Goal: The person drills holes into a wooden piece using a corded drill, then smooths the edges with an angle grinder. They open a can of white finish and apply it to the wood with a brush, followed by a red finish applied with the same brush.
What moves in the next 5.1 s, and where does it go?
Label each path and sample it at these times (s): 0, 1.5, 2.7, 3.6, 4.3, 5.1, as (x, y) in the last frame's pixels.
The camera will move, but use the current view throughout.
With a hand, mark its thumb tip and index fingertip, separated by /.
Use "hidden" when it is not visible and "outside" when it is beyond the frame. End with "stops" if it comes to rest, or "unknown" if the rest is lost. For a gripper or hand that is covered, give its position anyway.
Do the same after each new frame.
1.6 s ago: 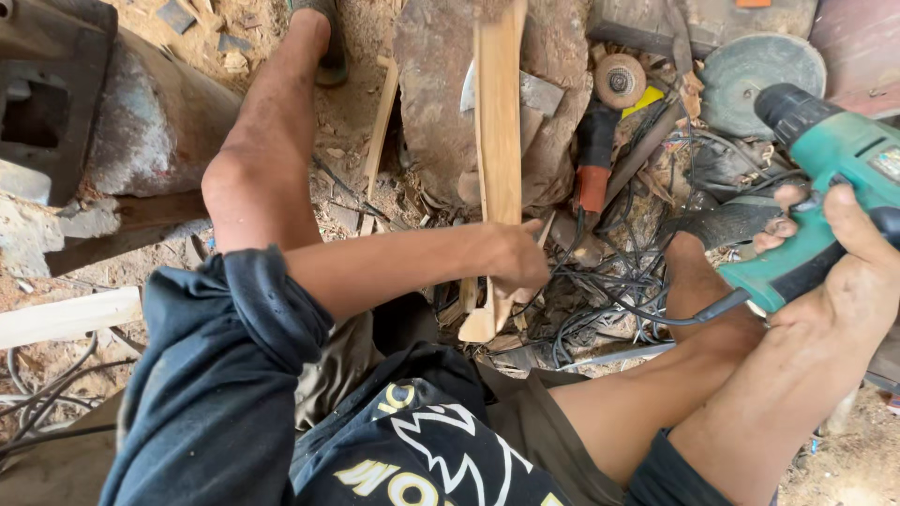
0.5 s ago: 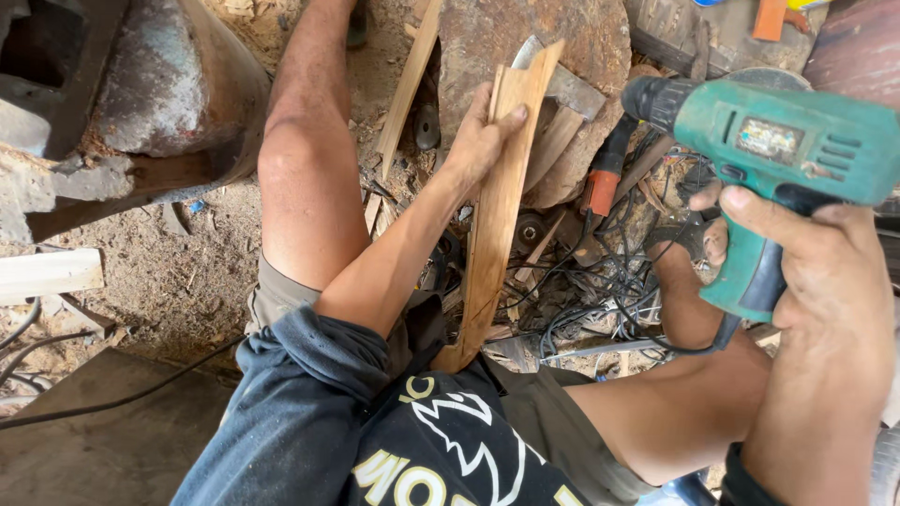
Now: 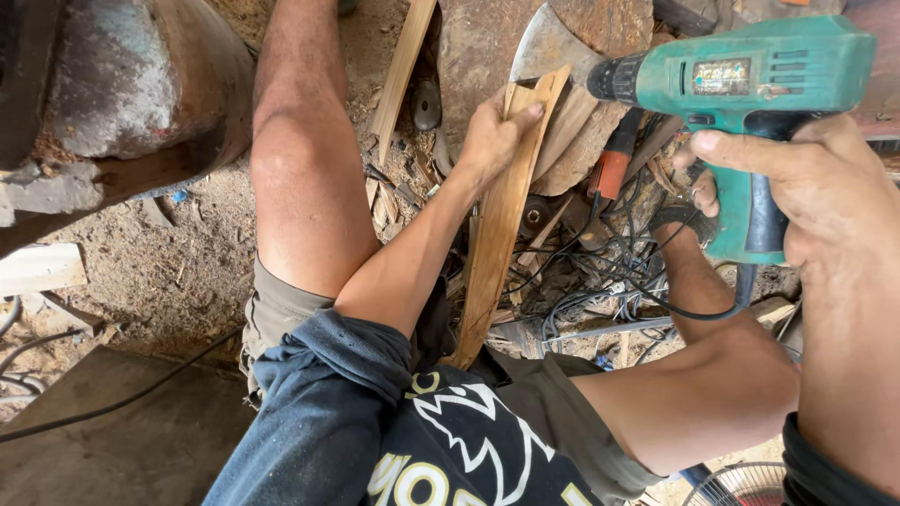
teal corded drill: (738, 98) (693, 82) (680, 77) (791, 82) (690, 158) (682, 157)
left hand: (543, 110)/(538, 99) (540, 120)/(532, 118) (542, 121)/(532, 121) (545, 119)/(538, 98) (553, 112)/(510, 81) (553, 115)/(513, 84)
right hand: (701, 146)/(697, 131) (662, 123)/(661, 98) (644, 120)/(649, 103) (739, 133)/(729, 154) (666, 201)/(663, 178) (659, 201)/(655, 182)

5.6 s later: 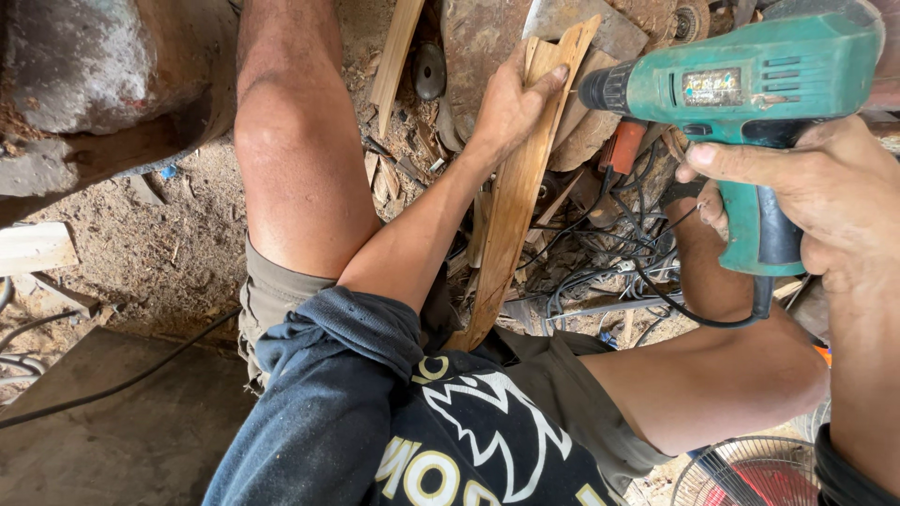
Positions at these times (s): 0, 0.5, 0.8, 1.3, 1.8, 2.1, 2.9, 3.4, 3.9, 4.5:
teal corded drill: (731, 105) (723, 106) (720, 106) (711, 107) (705, 103) (701, 102) (685, 112) (830, 121) (739, 116) (732, 87)
long curved wooden piece: (517, 186) (518, 185) (520, 186) (518, 186) (518, 184) (518, 185) (519, 185) (520, 144) (537, 142) (540, 130)
left hand: (570, 69)/(524, 35) (569, 67)/(529, 35) (568, 51)/(528, 33) (556, 42)/(527, 32) (551, 46)/(535, 36) (553, 42)/(539, 33) (570, 55)/(532, 39) outside (565, 28)/outside (552, 30)/(532, 12)
right hand: (702, 154)/(698, 139) (691, 158)/(691, 135) (685, 158)/(683, 132) (672, 157)/(671, 137) (667, 155)/(667, 137) (665, 154)/(666, 134) (647, 166)/(648, 131) (771, 192)/(762, 180) (701, 174)/(699, 140) (695, 145)/(696, 118)

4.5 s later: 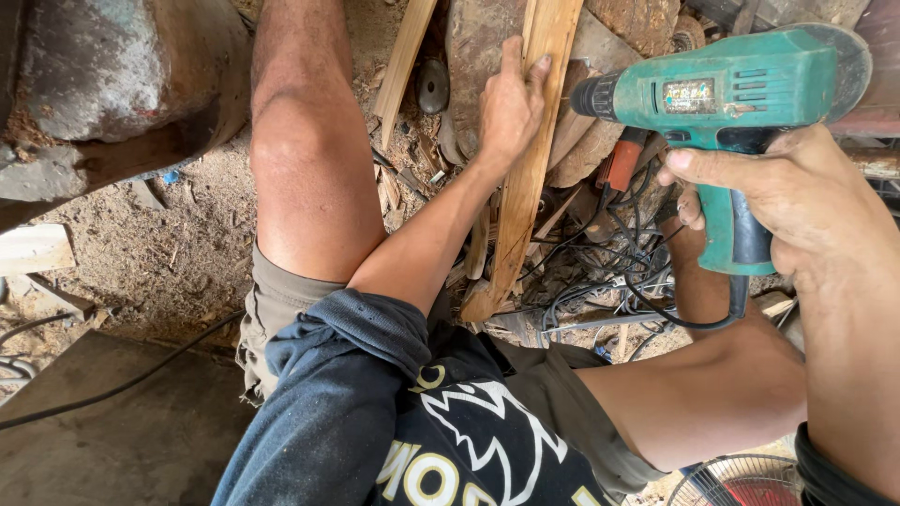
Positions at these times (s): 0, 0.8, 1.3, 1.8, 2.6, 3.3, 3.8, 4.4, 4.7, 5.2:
teal corded drill: (710, 112) (712, 105) (706, 109) (700, 103) (695, 100) (684, 103) (675, 103) (680, 100) (713, 111) (779, 142)
left hand: (546, 51)/(528, 33) (548, 57)/(523, 33) (548, 57)/(525, 32) (550, 49)/(528, 27) (540, 63)/(521, 38) (544, 54)/(524, 26) (542, 59)/(518, 24) (550, 63)/(532, 36) (537, 58)/(538, 71) (539, 108)/(507, 73)
right hand: (677, 164)/(678, 140) (679, 153)/(678, 140) (677, 156)/(673, 139) (668, 150)/(664, 133) (660, 150)/(662, 134) (648, 151)/(652, 136) (641, 150)/(640, 128) (650, 147)/(653, 133) (693, 163)/(691, 166) (741, 190)/(728, 162)

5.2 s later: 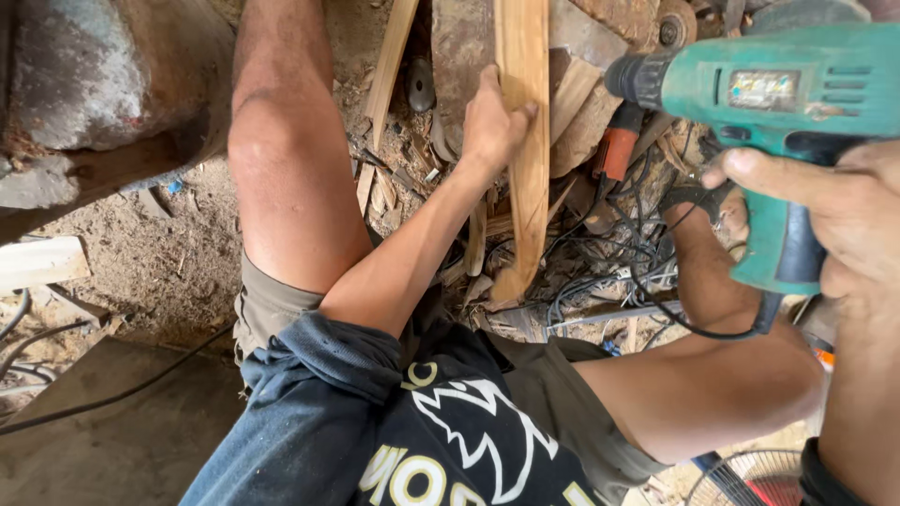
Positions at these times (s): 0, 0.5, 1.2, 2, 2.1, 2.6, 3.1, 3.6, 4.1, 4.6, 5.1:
teal corded drill: (773, 112) (705, 99) (698, 90) (696, 95) (697, 94) (691, 91) (692, 97) (684, 89) (682, 82) (674, 81) (663, 82)
long curved wooden piece: (530, 126) (535, 94) stops
left hand: (530, 98)/(497, 65) (533, 68)/(507, 38) (537, 68)/(507, 37) (539, 65)/(510, 34) (541, 63)/(512, 33) (538, 65)/(514, 38) (540, 58)/(517, 31) (536, 60)/(519, 37) (534, 67)/(517, 44) (535, 63)/(519, 41) (537, 55)/(520, 31)
right hand: (735, 165)/(721, 138) (677, 146)/(672, 132) (668, 138)/(667, 122) (668, 142)/(668, 128) (667, 143)/(668, 127) (661, 140)/(662, 125) (664, 144)/(660, 128) (648, 141)/(647, 122) (648, 135)/(649, 121) (642, 135)/(638, 120) (627, 135)/(629, 111)

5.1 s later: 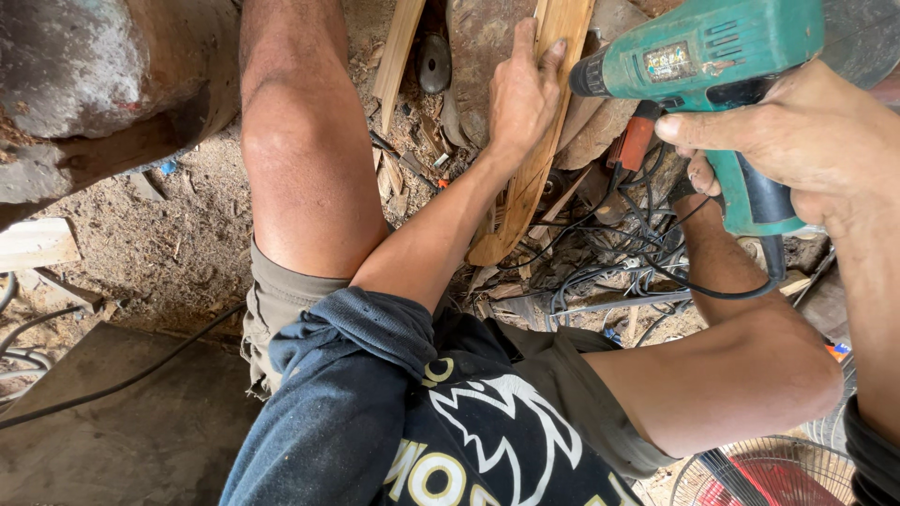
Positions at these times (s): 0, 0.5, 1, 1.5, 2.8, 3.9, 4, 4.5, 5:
teal corded drill: (706, 77) (696, 81) (699, 83) (747, 106) (733, 102) (719, 93) (719, 90) (713, 85) (696, 88)
long curved wooden piece: (558, 84) (557, 85) (560, 84) (561, 88) (560, 39) stops
left hand: (561, 37)/(543, 9) (555, 45)/(540, 19) (560, 36)/(543, 18) (561, 31)/(541, 8) (550, 56)/(530, 21) stops
right hand: (663, 132)/(665, 106) (656, 134)/(660, 112) (664, 139)/(663, 110) (708, 153)/(708, 153) (700, 151)/(697, 129) (682, 146)/(685, 122) (681, 144)/(683, 123) (675, 143)/(674, 120) (656, 142)/(653, 106)

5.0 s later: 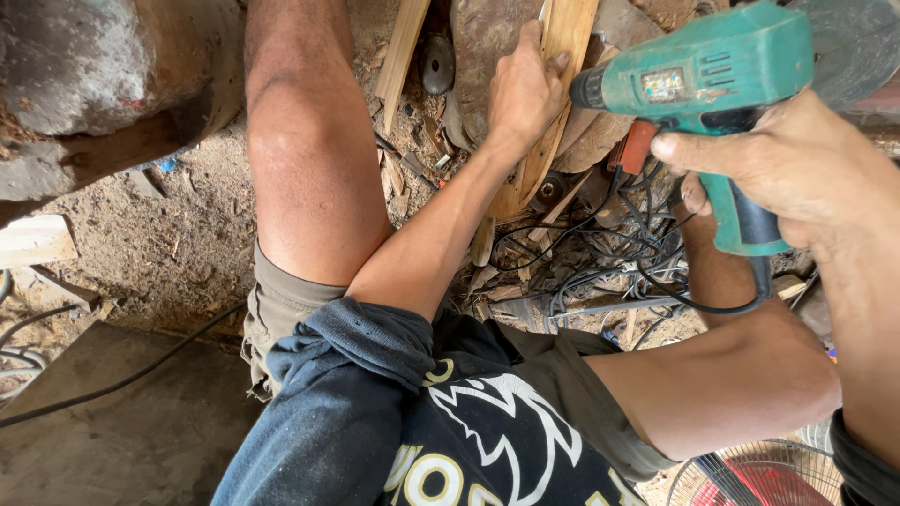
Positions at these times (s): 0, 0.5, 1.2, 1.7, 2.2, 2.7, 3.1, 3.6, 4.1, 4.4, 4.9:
teal corded drill: (700, 96) (770, 101) (751, 125) (735, 129) (729, 130) (727, 130) (728, 127) (727, 128) (724, 123) (723, 120) (711, 121)
left hand: (557, 58)/(536, 24) (550, 60)/(534, 23) (545, 82)/(534, 30) (547, 85)/(537, 31) (549, 83)/(540, 35) (549, 84)/(540, 36) (552, 83)/(541, 36) (553, 82)/(541, 35) stops
right hand: (660, 148)/(658, 113) (736, 158)/(718, 167) (714, 177)/(708, 146) (701, 182)/(697, 150) (695, 182)/(691, 157) (694, 180)/(688, 154) (695, 180)/(691, 155) (690, 183)/(686, 158) (687, 174)/(684, 144) (688, 172)/(685, 150) (671, 173)/(665, 139)

